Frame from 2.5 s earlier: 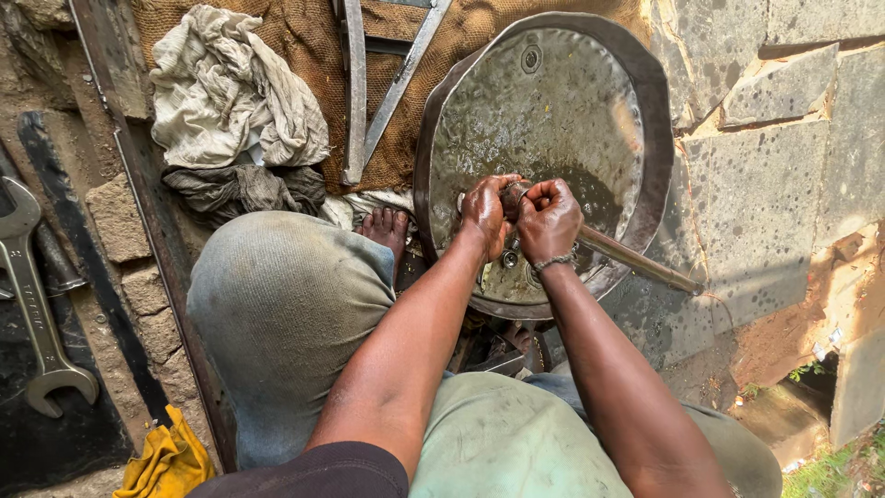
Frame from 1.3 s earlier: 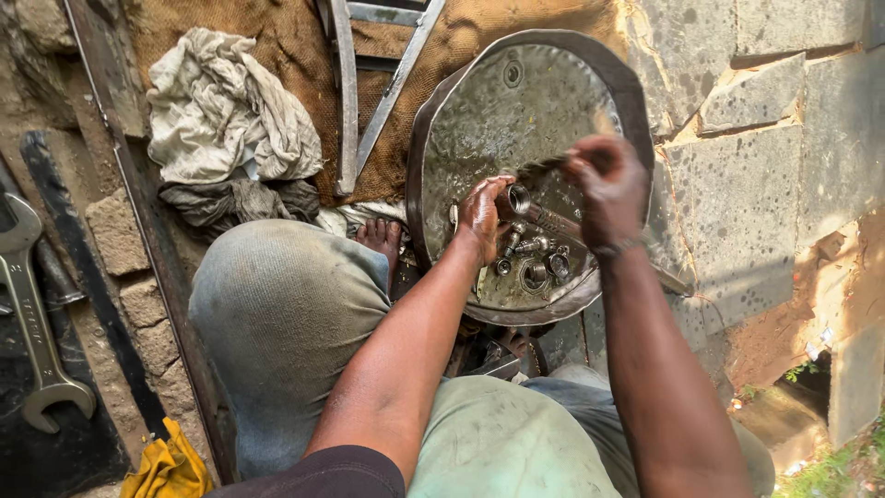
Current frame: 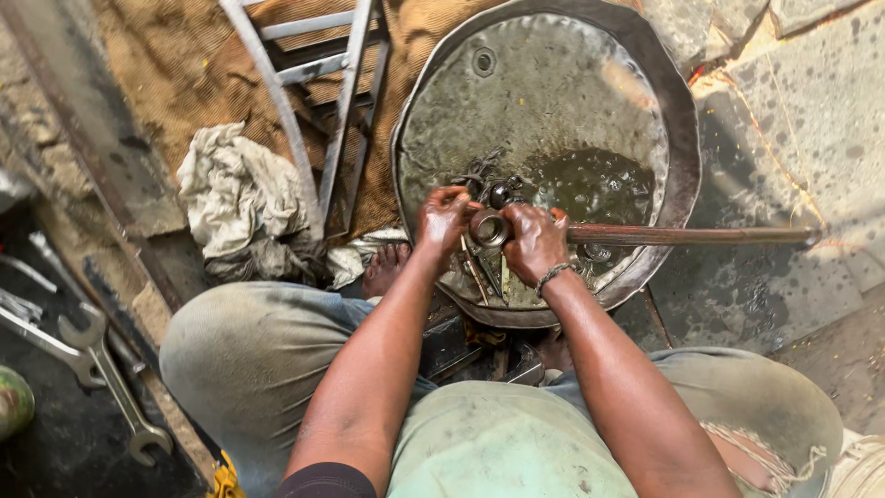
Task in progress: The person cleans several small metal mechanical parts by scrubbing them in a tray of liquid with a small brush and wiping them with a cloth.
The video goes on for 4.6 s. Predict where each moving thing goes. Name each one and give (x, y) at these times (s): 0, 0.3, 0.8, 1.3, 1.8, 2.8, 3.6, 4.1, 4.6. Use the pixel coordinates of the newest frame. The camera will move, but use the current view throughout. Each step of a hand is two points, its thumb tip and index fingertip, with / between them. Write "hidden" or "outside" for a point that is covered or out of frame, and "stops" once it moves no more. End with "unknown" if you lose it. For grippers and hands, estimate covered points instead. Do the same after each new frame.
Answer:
long rusty metal lever with ring end: (643, 235) (662, 242) (678, 231) (673, 235) (645, 237) (650, 240) (648, 242) (647, 243) (655, 244)
left hand: (464, 195)/(464, 189) (473, 206)/(467, 181) (474, 189)/(479, 182) (470, 209)/(470, 204) (458, 219)/(459, 212) (465, 227)/(468, 216) stops
right hand: (515, 240)/(505, 218) (521, 257)/(505, 233) (521, 258)/(505, 241) (523, 257)/(506, 237) (512, 242)/(501, 220) (510, 245)/(500, 225) (505, 244)/(501, 226) (503, 245)/(501, 229) (508, 248)/(504, 234)

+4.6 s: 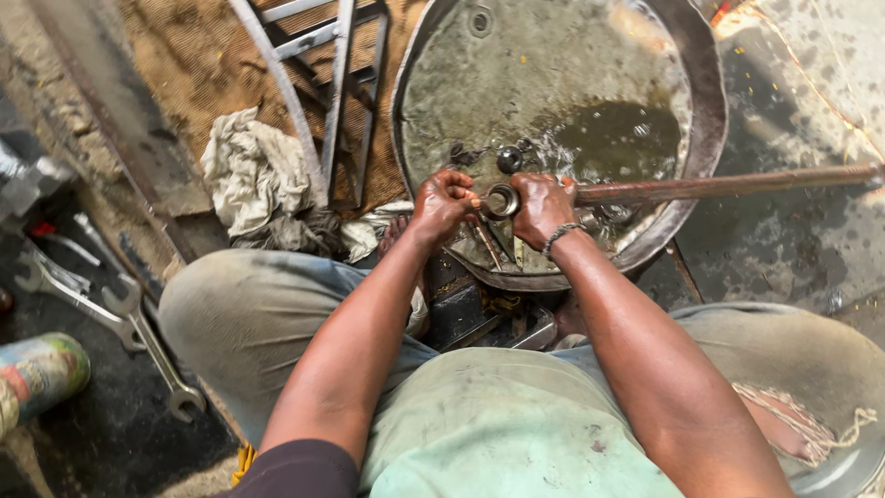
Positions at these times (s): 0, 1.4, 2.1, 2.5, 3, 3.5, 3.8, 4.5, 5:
long rusty metal lever with ring end: (684, 188) (701, 200) (692, 206) (699, 207) (697, 204) stops
left hand: (477, 200)/(471, 183) (473, 206)/(473, 197) (468, 210)/(469, 202) (469, 207)/(471, 204) (466, 205)/(466, 194) (473, 208)/(469, 204) (478, 216)/(474, 205) (476, 209)/(468, 197) (474, 210)/(468, 198)
right hand: (519, 211)/(514, 197) (522, 201)/(505, 190) (519, 207)/(503, 186) (522, 208)/(507, 190) (518, 213)/(506, 188) (525, 212)/(510, 188) (525, 215)/(512, 188) (510, 220)/(519, 191) (487, 219)/(497, 197)

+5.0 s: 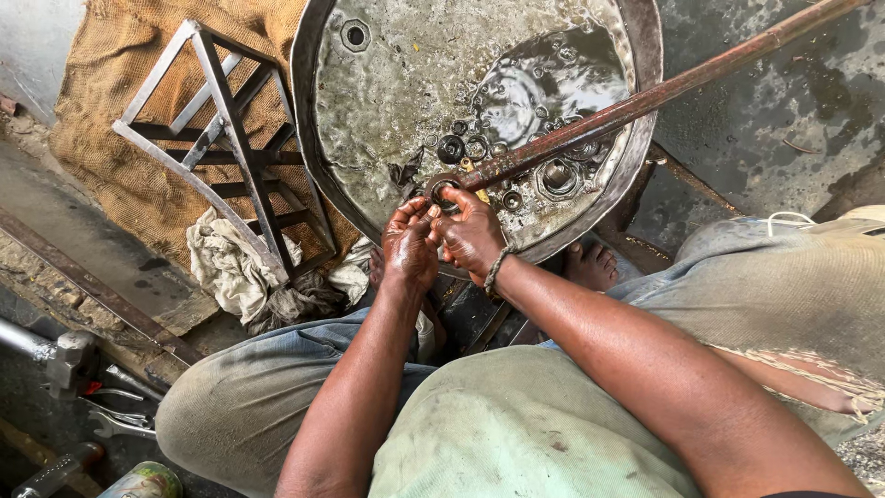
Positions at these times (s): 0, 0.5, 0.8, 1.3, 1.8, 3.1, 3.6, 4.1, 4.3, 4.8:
long rusty metal lever with ring end: (653, 98) (648, 100) (650, 105) (660, 101) (655, 96) (668, 110) (660, 110) (652, 109) (653, 107) (683, 103)
right hand: (432, 221)/(441, 190) (434, 227)/(439, 193) (439, 231)/(441, 196) (457, 213)/(449, 196) (463, 188)/(458, 190) (455, 227)/(450, 201) (451, 230)/(453, 197) (435, 222)/(444, 189) (437, 220)/(447, 188) (512, 124)/(519, 140)

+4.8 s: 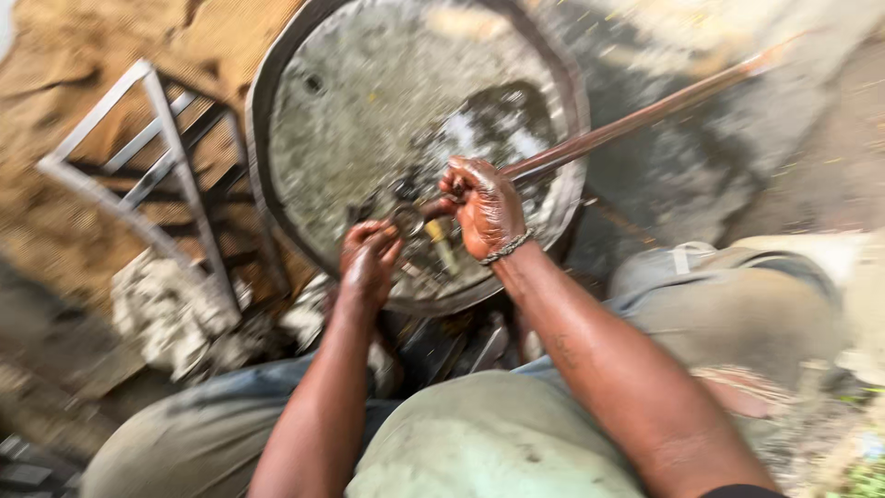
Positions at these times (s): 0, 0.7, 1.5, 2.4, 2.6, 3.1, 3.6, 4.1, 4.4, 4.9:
long rusty metal lever with ring end: (588, 142) (582, 124) (582, 124) (549, 122) (556, 112) (561, 114) (540, 117) (532, 119) stops
small dark wet rag: (359, 212) (359, 212) (372, 194) (502, 94) (486, 127) (452, 122) (396, 158) (362, 220) (363, 225) (348, 213)
left hand: (386, 231)/(375, 225) (391, 214)/(385, 209) (386, 180)/(384, 176) (416, 204)/(423, 197) (421, 207)/(426, 198) (430, 204)/(436, 197) (389, 187)/(423, 168) (376, 188)/(413, 167) (378, 188)/(414, 169) (371, 190)/(410, 174)
right hand: (458, 155)/(464, 169) outside (409, 207)/(390, 165) (525, 115)/(522, 74) (522, 129)/(515, 117) (480, 129)/(470, 110) (439, 149)/(429, 136) (407, 197)/(389, 194) (408, 193)/(388, 196) (386, 189)/(376, 174)

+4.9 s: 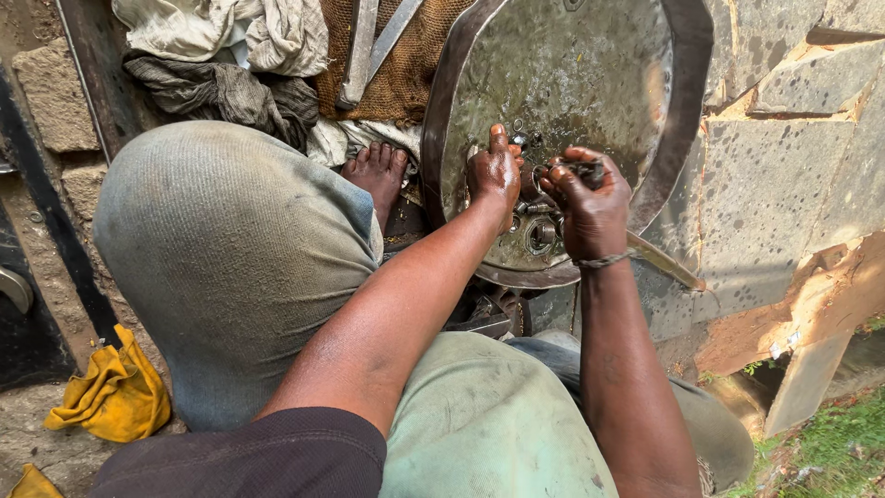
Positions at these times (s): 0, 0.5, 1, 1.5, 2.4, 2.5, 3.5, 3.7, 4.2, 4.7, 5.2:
long rusty metal lever with ring end: (618, 235) (618, 235) (609, 233) (612, 236) (651, 263) (656, 266) (682, 282) (678, 281) (674, 274) (663, 278) (655, 277)
small dark wet rag: (581, 173) (558, 176) (551, 181) (560, 179) (559, 256) (561, 257) (567, 263) (569, 263) (626, 261) (608, 233) (566, 254)
left hand: (494, 126)/(519, 154) (499, 127)/(523, 161) (499, 127)/(518, 160) (498, 130)/(518, 160) (550, 222)/(544, 177) (554, 218)/(541, 181) (573, 200)/(556, 215) (581, 198)/(567, 213) (568, 197)/(578, 215) (565, 207)/(576, 222) (562, 208)/(563, 224)
right hand: (559, 169)/(568, 152) (592, 134)/(572, 173) (578, 133)/(563, 175) (600, 136)/(579, 170) (589, 232)/(577, 238) (596, 233)/(576, 236) (616, 229)/(591, 238) (623, 230)/(593, 240) (624, 255)/(623, 249) (619, 242)/(625, 228) (567, 251)/(580, 248)

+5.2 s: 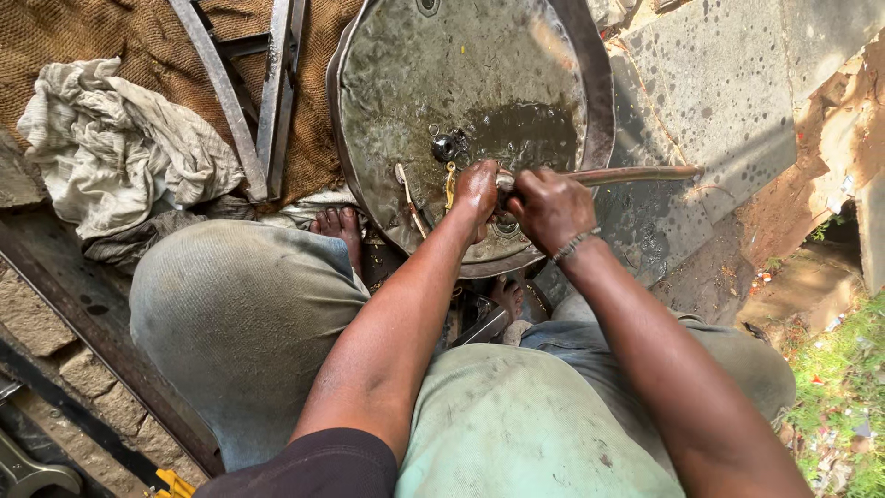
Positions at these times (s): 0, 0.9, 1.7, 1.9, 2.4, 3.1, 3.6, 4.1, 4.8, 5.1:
long rusty metal lever with ring end: (597, 176) (590, 183) (584, 181) (593, 185) (593, 193) (606, 196) (602, 192) (626, 181) (542, 4) outside
small dark wet rag: (512, 202) (514, 210) (542, 210) (562, 199) (550, 199) (511, 237) (539, 215) (558, 200) (487, 79) (393, 54)
left hand: (491, 168)/(502, 180) (491, 170)/(503, 184) (486, 172)/(497, 183) (484, 174)/(494, 187) (486, 187)/(488, 198) (483, 191)/(485, 204) (513, 218)/(491, 208) (550, 217)/(525, 189) (508, 169)/(471, 112) (422, 146)/(391, 143)
right hand: (511, 199)/(519, 191) (529, 224)/(523, 200) (540, 212)/(544, 203) (545, 205)/(552, 200) (546, 201)/(549, 206) (510, 238)/(508, 232) (561, 195)/(550, 192) (582, 179)/(563, 170) (504, 50)/(486, 47) (402, 25)/(387, 28)

